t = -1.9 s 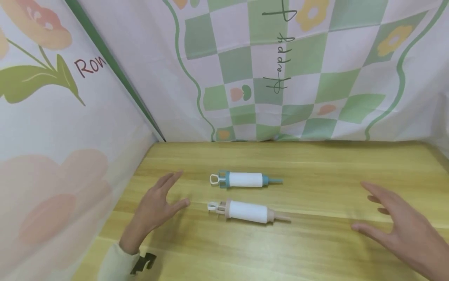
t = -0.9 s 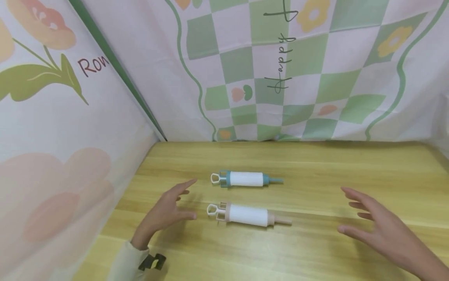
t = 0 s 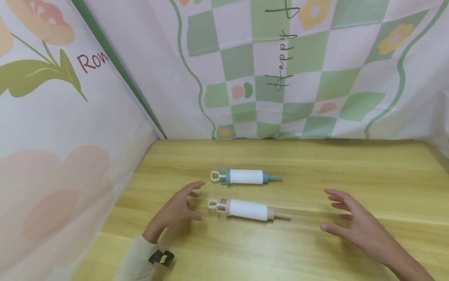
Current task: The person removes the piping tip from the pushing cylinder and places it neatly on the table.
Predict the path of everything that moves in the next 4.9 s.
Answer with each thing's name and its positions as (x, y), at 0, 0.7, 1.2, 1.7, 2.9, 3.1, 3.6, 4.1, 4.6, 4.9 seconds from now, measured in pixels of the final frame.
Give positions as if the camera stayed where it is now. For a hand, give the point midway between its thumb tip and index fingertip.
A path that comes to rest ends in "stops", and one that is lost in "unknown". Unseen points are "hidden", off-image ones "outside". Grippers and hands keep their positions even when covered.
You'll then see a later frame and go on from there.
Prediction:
left hand: (214, 199) (219, 200) (222, 203) (228, 204) (231, 205) (232, 204) (234, 204) (237, 204) stops
right hand: (333, 207) (323, 209) (315, 209) (307, 210) (288, 211) (287, 211) (281, 210) stops

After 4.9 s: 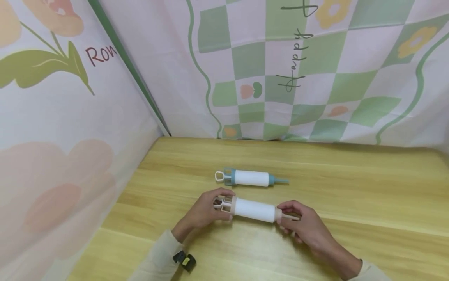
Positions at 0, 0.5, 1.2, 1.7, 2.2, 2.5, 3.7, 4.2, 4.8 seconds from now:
white piping cylinder with pink plunger end: (253, 209) (255, 208) (267, 209) (275, 205) (279, 205) stops
pink piping tip with screw collar: (283, 216) (286, 213) (301, 215) (310, 211) (315, 210) stops
left hand: (244, 206) (245, 204) (255, 204) (261, 199) (267, 200) stops
right hand: (286, 214) (290, 212) (304, 212) (314, 207) (320, 208) stops

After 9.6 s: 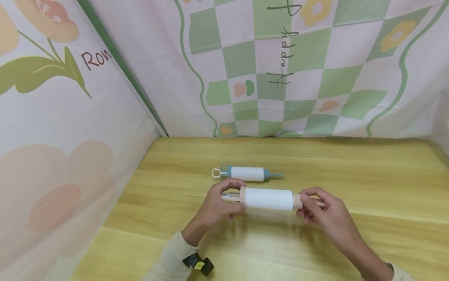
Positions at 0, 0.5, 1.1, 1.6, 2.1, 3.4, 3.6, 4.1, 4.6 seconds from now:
white piping cylinder with pink plunger end: (267, 198) (266, 198) (266, 198) (266, 199) (266, 199) (263, 199) (261, 201) (255, 207) (245, 210)
pink piping tip with screw collar: (298, 201) (301, 200) (300, 202) (300, 203) (298, 203) (305, 199) (306, 200) (309, 200) (310, 201)
left hand: (255, 196) (255, 196) (255, 196) (255, 197) (255, 197) (251, 196) (250, 198) (244, 206) (236, 208)
right hand: (310, 197) (307, 199) (310, 197) (310, 196) (307, 199) (313, 198) (315, 199) (318, 201) (319, 202)

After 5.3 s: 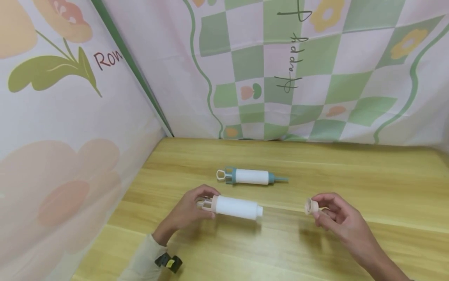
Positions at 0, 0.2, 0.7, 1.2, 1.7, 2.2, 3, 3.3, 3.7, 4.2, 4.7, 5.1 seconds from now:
white piping cylinder with pink plunger end: (235, 208) (229, 205) (224, 203) (220, 206) (221, 206) (223, 210) stops
pink piping tip with screw collar: (314, 207) (313, 207) (310, 206) (308, 207) (309, 207) (309, 208) (311, 209) (309, 209) (307, 210) (303, 212) (300, 213) (299, 215)
left hand: (227, 206) (223, 203) (219, 202) (216, 204) (216, 205) (216, 205) (222, 193) (233, 189) (248, 194) (275, 202) (291, 206) (299, 213)
right hand: (324, 208) (323, 207) (320, 207) (319, 208) (320, 208) (320, 210) (322, 209) (320, 211) (318, 212) (314, 212) (312, 214) (310, 216)

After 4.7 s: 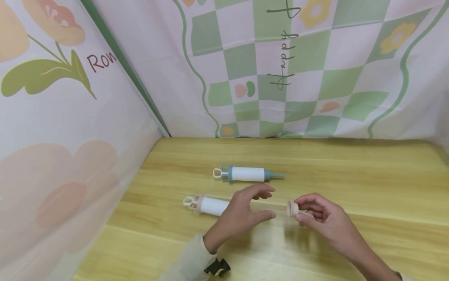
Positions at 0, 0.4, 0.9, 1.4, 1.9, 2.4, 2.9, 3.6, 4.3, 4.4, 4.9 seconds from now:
left hand: (285, 202) (292, 209) (297, 213) (297, 213) (293, 207) (292, 207) (294, 205) stops

